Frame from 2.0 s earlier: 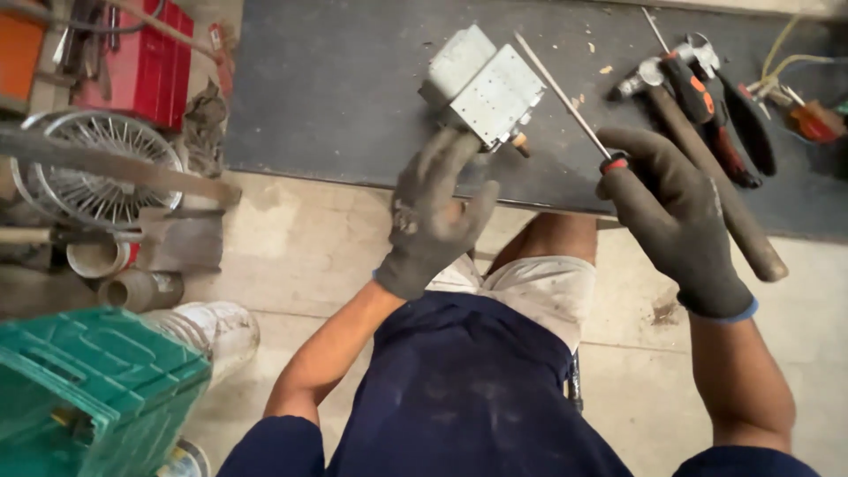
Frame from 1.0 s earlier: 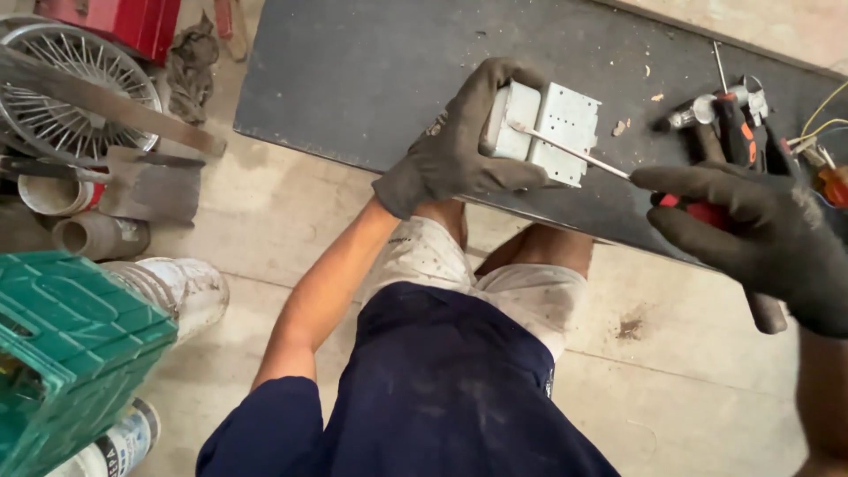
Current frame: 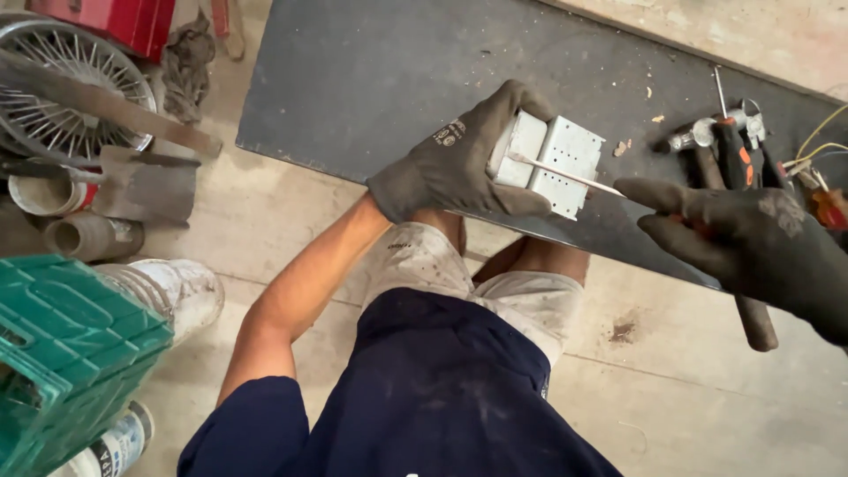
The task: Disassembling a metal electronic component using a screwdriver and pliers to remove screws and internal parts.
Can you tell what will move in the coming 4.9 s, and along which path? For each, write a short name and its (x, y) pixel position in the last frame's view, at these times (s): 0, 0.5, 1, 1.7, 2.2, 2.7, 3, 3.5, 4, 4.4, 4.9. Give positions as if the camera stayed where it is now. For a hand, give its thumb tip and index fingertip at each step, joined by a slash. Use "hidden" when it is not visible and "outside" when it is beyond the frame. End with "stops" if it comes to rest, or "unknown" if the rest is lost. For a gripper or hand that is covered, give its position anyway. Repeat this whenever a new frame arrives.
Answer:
red and black flathead screwdriver: (629, 196) (637, 189) (643, 184) (629, 196) (629, 203) (669, 169) (642, 203) (620, 206) (625, 199) (629, 190) (678, 226)
left hand: (545, 206)/(545, 122) (547, 210)/(547, 127) (547, 217)/(549, 127) (543, 214)/(544, 128) (540, 213)/(544, 130) (536, 206)/(542, 119) (538, 215)/(546, 102) (535, 211)/(546, 123) (541, 216)/(552, 133) (551, 198)/(547, 115) (506, 193)/(514, 110)

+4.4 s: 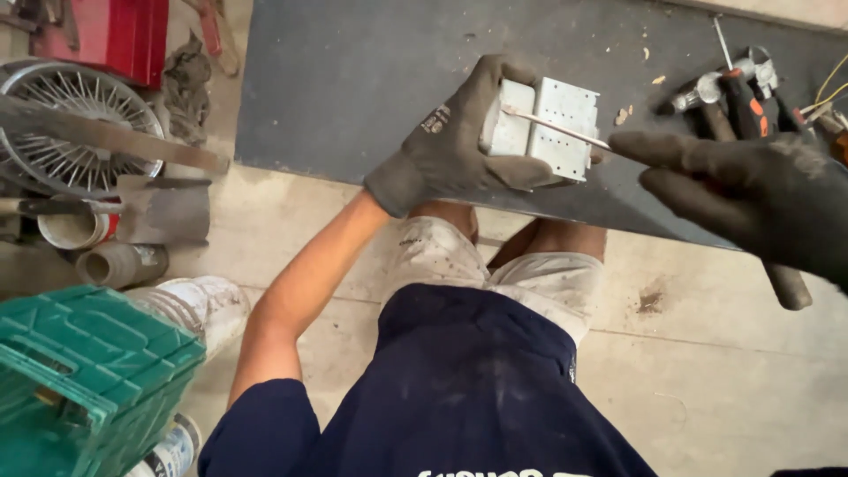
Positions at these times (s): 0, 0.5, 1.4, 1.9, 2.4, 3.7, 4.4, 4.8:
silver metal magnetron: (543, 126) (536, 136) (545, 138) (545, 138) (544, 141) (550, 144) (575, 138) (586, 80)
red and black flathead screwdriver: (625, 152) (682, 184) (619, 252) (584, 251) (590, 249) (666, 135) (664, 129) (687, 97)
left hand: (544, 171)/(530, 86) (499, 172)/(494, 85) (484, 167)/(485, 121) (488, 161)/(486, 129) (477, 178)/(478, 125) (522, 198)/(540, 147) (569, 198)/(558, 102) (502, 112)/(584, 84)
right hand: (666, 187)/(622, 147) (674, 229)/(670, 158) (629, 285)/(626, 238) (590, 275)/(587, 241) (591, 270)/(595, 236) (604, 155)/(632, 113) (614, 149)/(627, 107) (641, 113)/(658, 82)

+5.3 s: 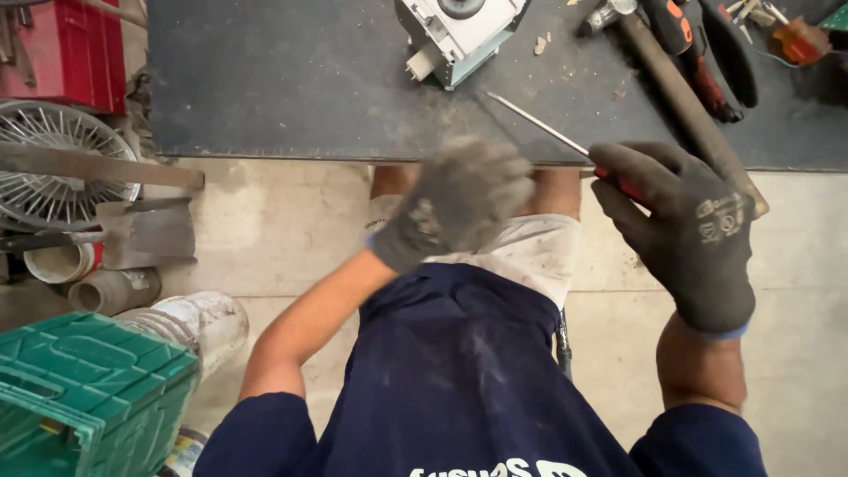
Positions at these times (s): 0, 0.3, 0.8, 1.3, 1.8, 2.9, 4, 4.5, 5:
silver metal magnetron: (461, 29) (461, 29) (461, 29) (461, 29) (461, 29) (461, 29) (461, 29) (461, 29) (436, 24)
red and black flathead screwdriver: (586, 152) (574, 125) (559, 123) (545, 119) (415, 91) (399, 110) (455, 134) (530, 132) (552, 136)
left hand: (507, 214)/(531, 183) (553, 171)/(567, 155) (555, 155)/(549, 133) (514, 115)/(545, 95) (419, 106)/(426, 98) (409, 77)/(433, 89) (457, 112)/(475, 113) (505, 125)/(532, 104) (384, 11)/outside
right hand: (604, 176)/(595, 150) (595, 131)/(582, 124) (598, 119)/(563, 121) (548, 171)/(589, 71) (652, 149)/(665, 111) (703, 139)/(704, 113) (673, 99)/(687, 67) (570, 200)/(569, 159) (578, 174)/(574, 131)

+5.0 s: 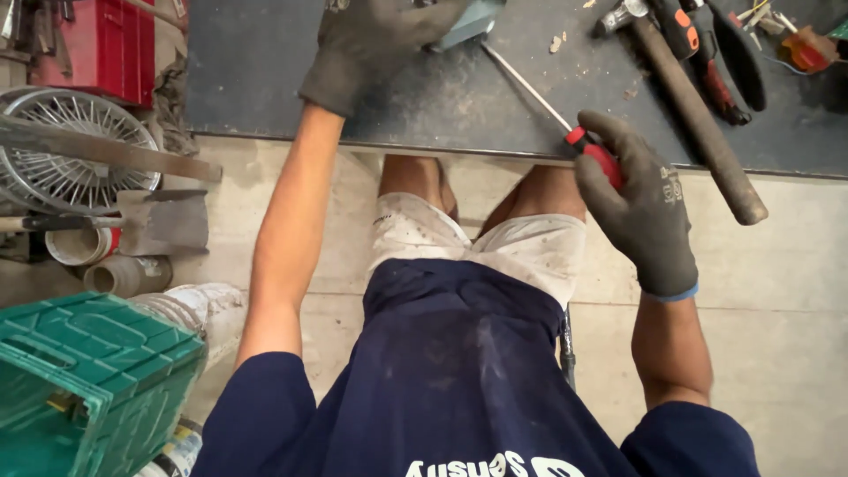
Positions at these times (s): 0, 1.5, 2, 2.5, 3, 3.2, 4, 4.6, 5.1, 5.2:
silver metal magnetron: (457, 16) (476, 40) (476, 35) (467, 28) (460, 26) (471, 29) (465, 34) stops
red and black flathead screwdriver: (563, 123) (561, 177) (528, 170) (499, 153) (521, 141) (549, 151) (545, 143) (586, 125) (583, 131) (580, 142)
left hand: (409, 4)/outside outside (526, 32)/(452, 10) (472, 71)/outside (472, 76)/outside (499, 64)/outside (495, 54)/outside (499, 56)/outside (500, 56)/outside (505, 53)/outside
right hand: (587, 160)/(584, 120) (565, 200)/(563, 159) (526, 194)/(529, 151) (494, 189)/(508, 150) (516, 172)/(521, 138) (548, 180)/(551, 141) (545, 176)/(545, 136) (600, 133)/(559, 101) (596, 143)/(559, 112) (599, 143)/(560, 118)

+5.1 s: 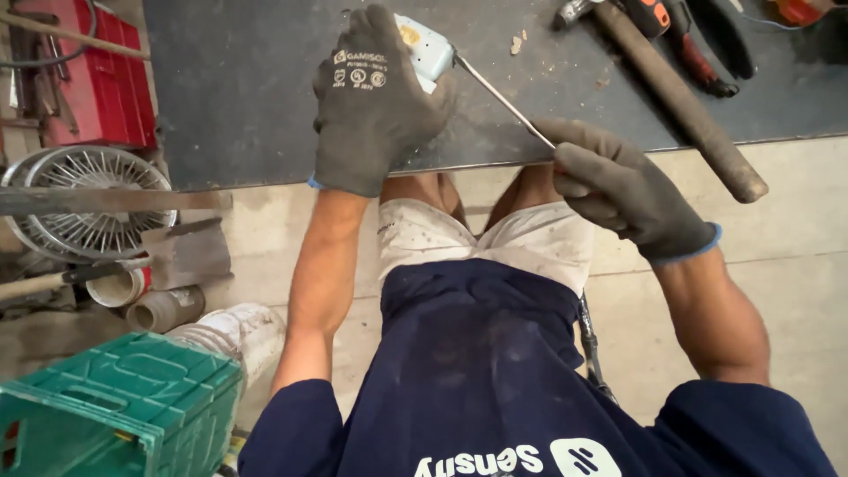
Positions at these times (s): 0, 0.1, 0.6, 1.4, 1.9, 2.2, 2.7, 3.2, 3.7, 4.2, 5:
silver metal magnetron: (413, 62) (415, 63) (417, 75) (416, 70) (415, 76) (417, 87) (411, 87) (411, 86) (413, 86) (415, 85) (418, 81)
red and black flathead screwdriver: (546, 142) (548, 150) (523, 189) (490, 180) (524, 183) (526, 197) (534, 188) (533, 182) (529, 173) (523, 166) (509, 184)
left hand: (453, 72)/(383, 23) (458, 70)/(380, 14) (454, 88)/(391, 31) (451, 80)/(397, 25) (448, 90)/(391, 20) (453, 105)/(412, 55) (442, 125)/(401, 42) (439, 120)/(399, 46) (441, 121)/(399, 44) (444, 118)/(399, 40) (447, 112)/(404, 49)
right hand: (559, 154)/(520, 123) (565, 149)/(524, 126) (524, 212)/(521, 171) (492, 206)/(492, 169) (539, 186)/(507, 160) (530, 212)/(509, 175) (543, 214)/(531, 172) (545, 208)/(534, 168) (538, 210)/(536, 163) (536, 197)/(529, 164) (514, 209)/(509, 173)

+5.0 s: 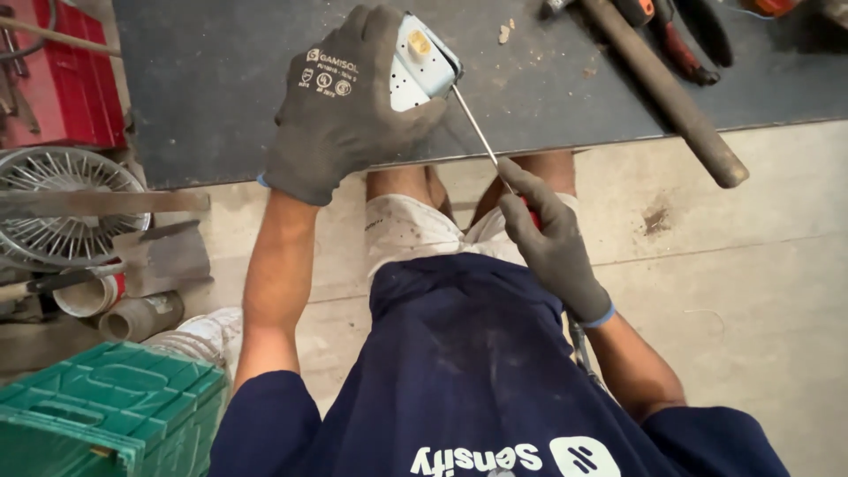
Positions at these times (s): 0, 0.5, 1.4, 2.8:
silver metal magnetron: (411, 69) (381, 80) (388, 100) (363, 98)
red and black flathead screwdriver: (504, 175) (515, 200) (533, 207) (531, 50)
left hand: (441, 101)/(397, 35) (366, 61)/(348, 62) (400, 131)/(346, 83) (376, 142)/(346, 40)
right hand: (508, 201)/(501, 164) (511, 207)/(502, 173) (533, 229)/(526, 198) (409, 156)/(401, 47)

